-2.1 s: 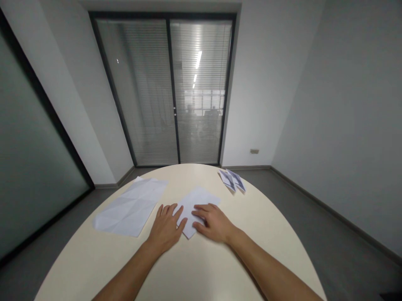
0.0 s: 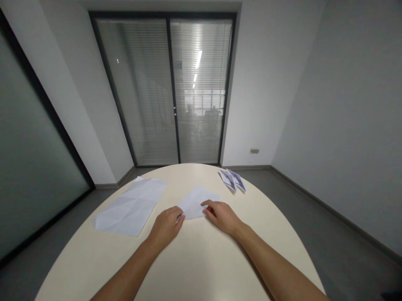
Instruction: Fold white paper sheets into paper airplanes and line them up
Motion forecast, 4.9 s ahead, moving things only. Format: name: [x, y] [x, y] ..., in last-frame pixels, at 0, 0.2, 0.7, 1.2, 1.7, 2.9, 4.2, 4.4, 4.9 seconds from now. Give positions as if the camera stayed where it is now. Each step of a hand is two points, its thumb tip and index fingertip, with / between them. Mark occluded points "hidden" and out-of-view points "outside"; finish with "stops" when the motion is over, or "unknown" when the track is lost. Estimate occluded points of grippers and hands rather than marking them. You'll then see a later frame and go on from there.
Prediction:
white paper sheet: [196, 205] [196, 205] [196, 203] [193, 209] stops
left hand: [183, 215]/[184, 219] [181, 215]/[184, 212] [178, 218]/[188, 216] [189, 221]/[188, 211] [190, 227]/[188, 209] [185, 220]/[185, 205] [189, 227]/[191, 215] [190, 227]/[190, 216] [190, 226]/[189, 217]
right hand: [205, 211]/[201, 206] [205, 213]/[200, 206] [201, 219]/[195, 214] [201, 228]/[190, 221] [200, 228]/[195, 209] unknown

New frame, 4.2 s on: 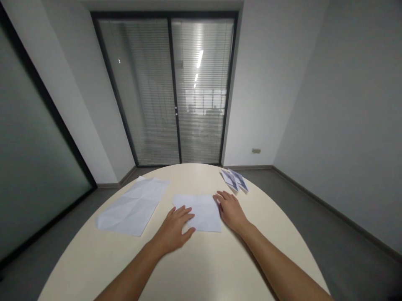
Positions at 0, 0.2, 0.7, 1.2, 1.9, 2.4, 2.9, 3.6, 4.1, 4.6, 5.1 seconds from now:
white paper sheet: [197, 213] [197, 213] [196, 212] [196, 210] [197, 210] [198, 207] [197, 213] [199, 211] [194, 226] [196, 226] [198, 222]
left hand: [192, 229]/[195, 216] [193, 229]/[193, 218] [194, 228]/[193, 219] [191, 221]/[193, 221] [190, 222]/[195, 209] [193, 224]/[199, 216] [195, 229]/[201, 221] [192, 224]/[196, 223] [189, 220]/[193, 214] [194, 224]/[198, 217] [198, 238]/[200, 219]
right hand: [219, 204]/[212, 197] [206, 220]/[200, 210] [206, 237]/[200, 220] [206, 213]/[206, 215] [208, 214]/[203, 201] [199, 228]/[193, 210] [203, 220]/[201, 205] [206, 220]/[207, 215] [205, 235]/[196, 231] [204, 231]/[198, 210] [204, 229]/[202, 206]

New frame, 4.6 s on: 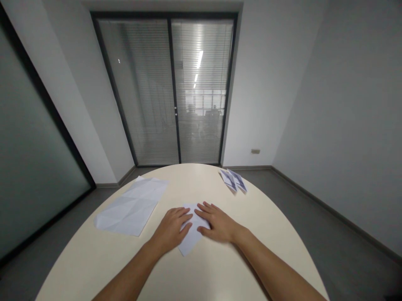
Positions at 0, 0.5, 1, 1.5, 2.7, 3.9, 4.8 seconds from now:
white paper sheet: [192, 226] [195, 222] [195, 220] [195, 217] [196, 217] [197, 215] [194, 214]
left hand: [190, 224]/[195, 217] [194, 237]/[196, 219] [193, 234]/[195, 218] [192, 230]/[196, 220] [181, 220]/[191, 209] [196, 227]/[197, 216] [196, 227]/[198, 217]
right hand: [200, 230]/[195, 210] [200, 229]/[198, 206] [200, 232]/[198, 208] [201, 231]/[199, 211] [208, 213]/[201, 207] [202, 219]/[203, 204] [200, 228]/[197, 208]

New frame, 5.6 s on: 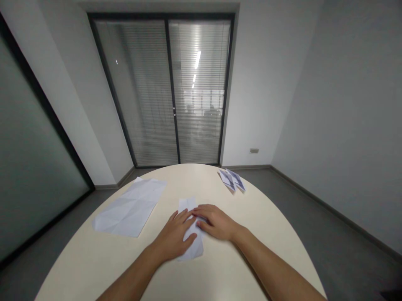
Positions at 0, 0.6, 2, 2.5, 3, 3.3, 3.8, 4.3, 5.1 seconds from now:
white paper sheet: [191, 229] [197, 226] [193, 212] [193, 209] [194, 206] [195, 205] [193, 203] [193, 208] [197, 222]
left hand: [193, 235]/[198, 218] [198, 239]/[205, 227] [189, 224]/[193, 224] [188, 221]/[190, 224] [184, 218]/[187, 217] [180, 212]/[183, 213] [176, 210]/[177, 210] [175, 208]/[174, 207] [183, 228]/[195, 223]
right hand: [199, 223]/[191, 214] [202, 218]/[200, 204] [200, 235]/[196, 211] [200, 223]/[197, 213] [206, 208]/[204, 209] [208, 206]/[206, 206] [209, 202]/[211, 203] [212, 199]/[211, 198] [206, 208]/[202, 203]

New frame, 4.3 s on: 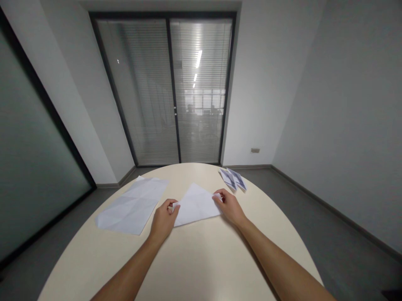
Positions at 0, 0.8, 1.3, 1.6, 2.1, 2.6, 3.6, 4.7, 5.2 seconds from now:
white paper sheet: [196, 206] [200, 219] [201, 222] [200, 223] [199, 223] [197, 217] [200, 219] [199, 212] [199, 212]
left hand: [178, 205]/[177, 204] [186, 225]/[198, 220] [192, 229]/[202, 221] [194, 227]/[200, 220] [192, 226]/[198, 213] [184, 216]/[191, 209] [193, 225]/[197, 218] [178, 214]/[179, 213] [180, 215]/[182, 217]
right hand: [215, 196]/[214, 196] [209, 205]/[205, 200] [203, 217]/[201, 202] [203, 221]/[198, 202] [201, 215]/[203, 198] [208, 211]/[205, 197] [206, 212]/[202, 200] [218, 207]/[221, 209] [219, 207]/[219, 206]

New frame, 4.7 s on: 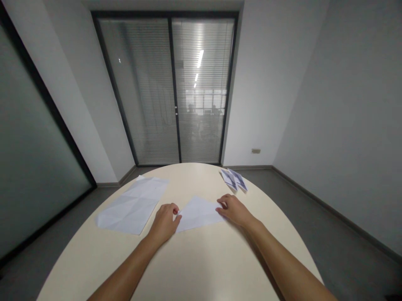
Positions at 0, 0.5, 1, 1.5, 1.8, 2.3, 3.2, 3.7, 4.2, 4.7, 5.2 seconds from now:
white paper sheet: [199, 213] [199, 213] [199, 213] [198, 212] [197, 211] [197, 209] [196, 207] stops
left hand: [177, 215]/[178, 214] [179, 215]/[181, 218] [180, 219]/[187, 220] [193, 228]/[193, 218] [191, 223]/[191, 215] [190, 223]/[191, 215] [183, 218]/[187, 215] [181, 218]/[185, 215] [180, 214]/[184, 212] [179, 214]/[183, 209] [177, 215]/[186, 208]
right hand: [218, 209]/[220, 210] [218, 209]/[219, 207] [218, 208]/[212, 203] [210, 213]/[207, 210] [205, 224]/[204, 209] [207, 220]/[206, 214] [207, 216]/[205, 204] [212, 212]/[212, 212] [214, 206]/[211, 202] [214, 204]/[212, 194] [214, 206]/[211, 194]

